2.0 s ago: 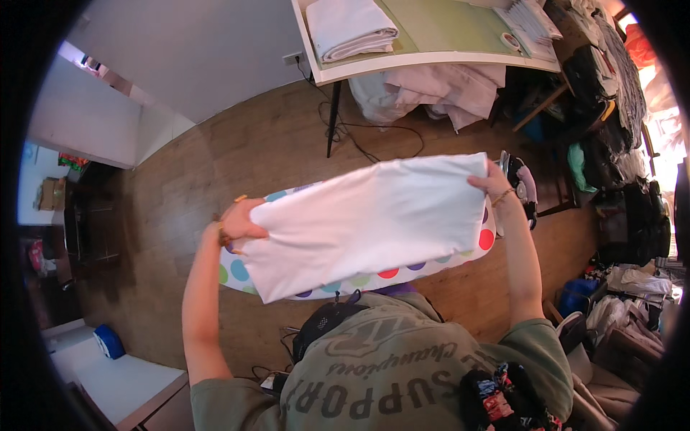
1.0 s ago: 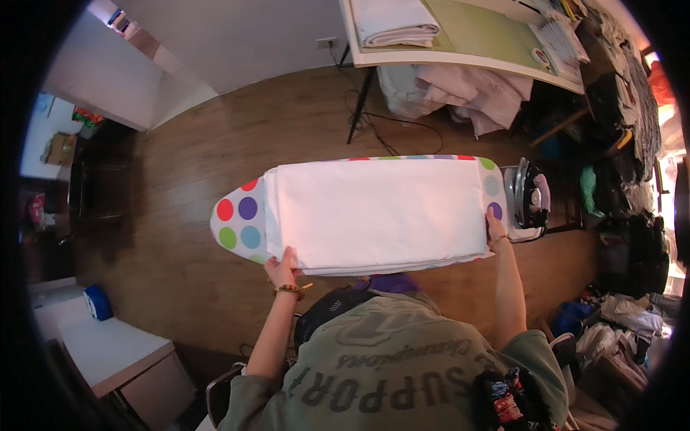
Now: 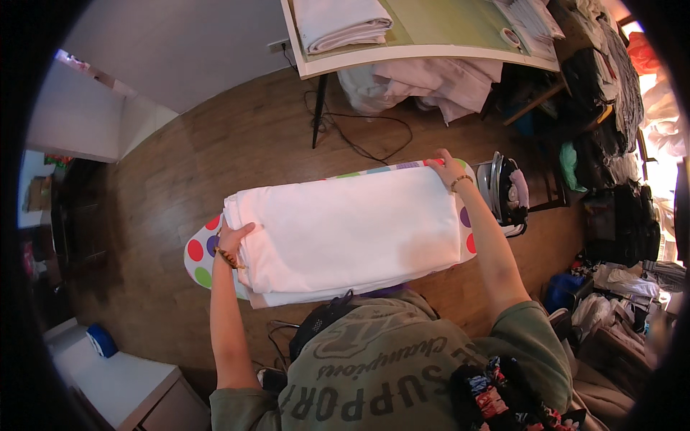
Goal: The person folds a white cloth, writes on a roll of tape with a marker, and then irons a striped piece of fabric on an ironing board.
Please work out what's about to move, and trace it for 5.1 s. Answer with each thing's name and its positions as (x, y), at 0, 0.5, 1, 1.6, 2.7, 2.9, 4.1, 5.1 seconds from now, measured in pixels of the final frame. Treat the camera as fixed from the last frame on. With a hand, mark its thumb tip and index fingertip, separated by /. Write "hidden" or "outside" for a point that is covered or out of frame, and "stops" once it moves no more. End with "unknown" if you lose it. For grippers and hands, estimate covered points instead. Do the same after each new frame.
white folded cloth: (347, 232) (344, 245) (346, 237) (341, 239) (343, 233) (343, 233) (321, 250) (314, 257)
left hand: (251, 226)/(244, 209) (242, 310)/(277, 309) (267, 282)/(245, 259) (248, 236)/(225, 212) (342, 272)/(326, 243) (294, 283)/(270, 259) (374, 288)/(381, 272) (388, 275)/(372, 255)
right hand: (429, 161)/(437, 160) (401, 181)/(406, 191) (435, 191)/(438, 176) (424, 176)/(433, 167) (367, 249)/(379, 222) (428, 232)/(450, 212) (389, 272)/(382, 229) (406, 217)/(397, 192)

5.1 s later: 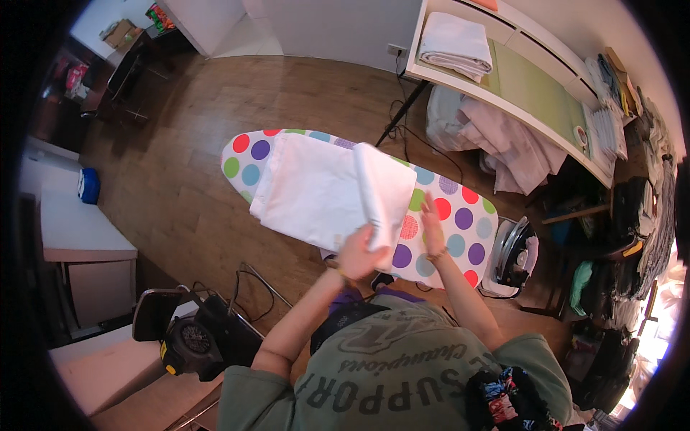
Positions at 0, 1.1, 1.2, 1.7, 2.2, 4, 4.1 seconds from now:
white folded cloth: (334, 199) (364, 209) (365, 208) (367, 210) (348, 207) (290, 191) (290, 191)
left hand: (386, 249)/(382, 226) (327, 238)/(321, 236) (303, 230)/(291, 232) (432, 201)/(408, 174) (372, 273)/(379, 263) (264, 215)/(289, 200) (259, 221)/(285, 206)
right hand: (426, 214)/(428, 194) (450, 253)/(449, 250) (455, 249)/(455, 246) (455, 254)/(455, 237) (412, 243)/(416, 214) (273, 162)/(271, 141) (272, 162)/(272, 141)

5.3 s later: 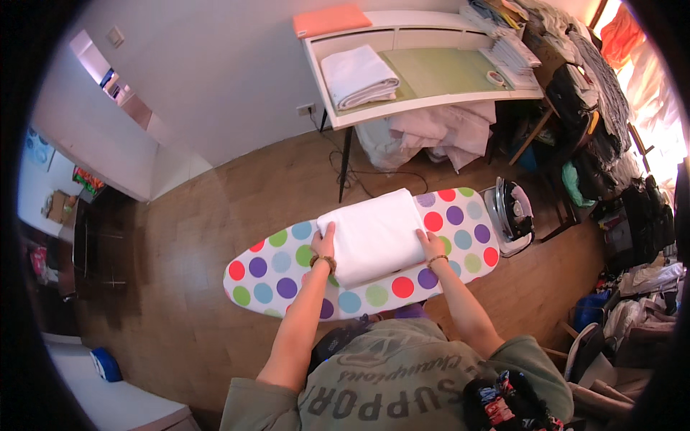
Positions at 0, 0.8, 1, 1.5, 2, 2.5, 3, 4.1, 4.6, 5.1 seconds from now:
roll of masking tape: (496, 79) (496, 79) (496, 79) (496, 79) (496, 79) (496, 79) (496, 79) (472, 73) (443, 156) (372, 188)
marker with black cap: hidden hidden hidden hidden hidden (504, 88) (504, 88) (484, 78) (458, 174) (382, 257)
left hand: (333, 222)/(320, 230) (351, 226)/(331, 211) (369, 257)/(360, 233) (367, 247)/(356, 222) (358, 223)/(350, 206) (373, 210)/(359, 195) (399, 231)/(385, 215) (402, 230)/(389, 215) (429, 195)/(426, 186) (342, 204)/(351, 209)
right hand: (418, 230)/(421, 232) (402, 224)/(411, 214) (380, 263)/(377, 242) (354, 243)/(346, 227) (379, 218)/(384, 199) (442, 210)/(438, 205) (506, 98)/(504, 93) (475, 87)/(476, 89) (442, 183)/(444, 178) (378, 261)/(378, 272)

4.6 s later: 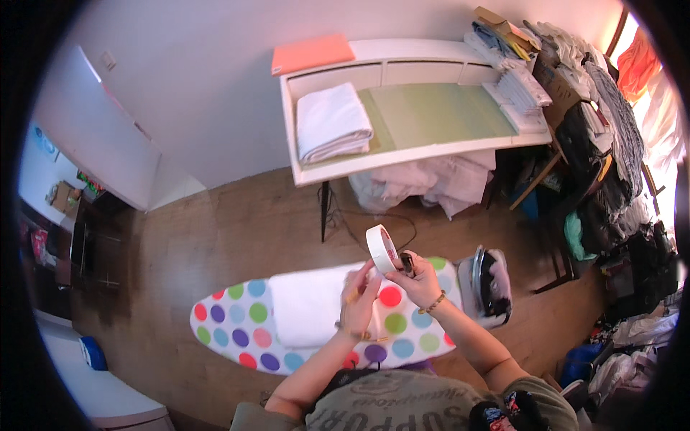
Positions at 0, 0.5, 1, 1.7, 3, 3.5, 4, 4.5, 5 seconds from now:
roll of masking tape: (383, 250) (265, 311) (173, 296) (264, 381) (244, 410) (245, 412) (243, 410) (247, 406) (239, 328)
marker with black cap: (408, 265) (299, 352) (332, 353) (328, 375) outside outside (337, 430) (326, 410) (314, 404)
left hand: (373, 282)/(373, 269) (258, 300)/(267, 307) (187, 293)/(196, 311) (277, 366)/(288, 363) (276, 400)/(276, 396) (275, 403)/(274, 401) (272, 400)/(273, 399) (273, 394)/(275, 394) (233, 301)/(240, 321)
right hand: (386, 273)/(391, 266) (300, 350)/(302, 358) (331, 356)/(330, 352) (317, 376)/(311, 360) (297, 408)/(310, 414) (294, 406)/(310, 415) (297, 402)/(312, 410) (301, 395)/(321, 398) (300, 393)/(290, 390)

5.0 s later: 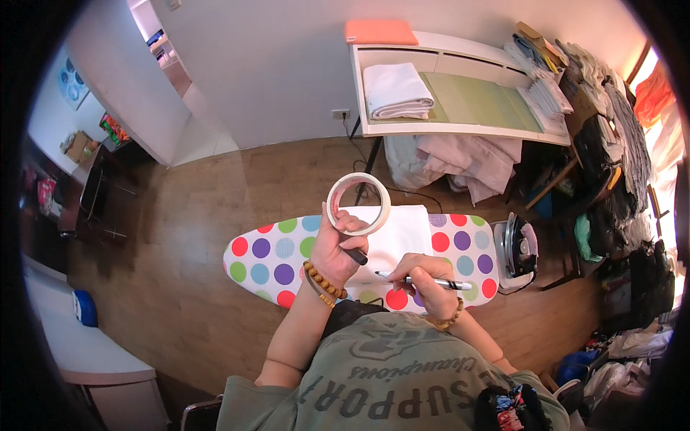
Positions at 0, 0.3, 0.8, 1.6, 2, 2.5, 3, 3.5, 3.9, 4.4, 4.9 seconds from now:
roll of masking tape: (358, 204) (366, 206) (390, 217) (409, 249) (409, 242) (408, 247) (407, 247) (408, 266) (357, 219) (258, 207) (404, 266)
marker with black cap: (429, 281) (416, 276) (416, 280) (462, 243) (458, 262) (461, 271) (457, 271) (456, 254) (414, 272) (484, 309) (471, 290)
left hand: (324, 203)/(335, 217) (333, 205)/(346, 223) (363, 218)/(387, 230) (391, 257)/(390, 237) (410, 276)/(410, 266) (408, 283)/(412, 271) (407, 283)/(410, 271) (395, 259)/(406, 256) (346, 228)/(360, 224) (259, 214)/(276, 211) (399, 290)/(403, 289)
right hand: (415, 270)/(393, 279) (394, 264)/(380, 266) (395, 258)/(382, 255) (431, 255)/(426, 233) (414, 266)/(425, 243) (415, 271)/(426, 260) (414, 272)/(424, 260) (441, 250)/(431, 258) (400, 269)/(407, 268) (460, 297)/(470, 292) (431, 281)/(448, 278)

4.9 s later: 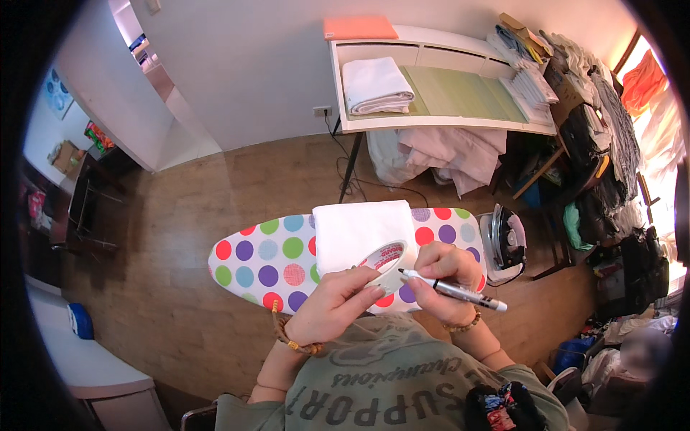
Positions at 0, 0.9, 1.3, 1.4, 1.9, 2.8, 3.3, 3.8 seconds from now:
roll of masking tape: (383, 266) (391, 250) (389, 246) (388, 245) (389, 241) (377, 222) (384, 232) (403, 227)
marker with black cap: (453, 290) (459, 268) (440, 293) (438, 295) (442, 296) (416, 294) (447, 269) (450, 260)
left hand: (378, 291)/(383, 289) (387, 271)/(395, 263) (389, 278)/(391, 259) (390, 279)/(392, 259) (397, 276)/(396, 259) (376, 242)/(391, 239) (386, 251)/(399, 236) (401, 265)/(405, 255)
right hand: (411, 281)/(428, 278) (429, 251)/(438, 248) (406, 272)/(421, 268) (405, 271)/(423, 271) (409, 270)/(426, 271) (401, 279)/(398, 276) (426, 255)/(412, 266) (421, 256)/(429, 246)

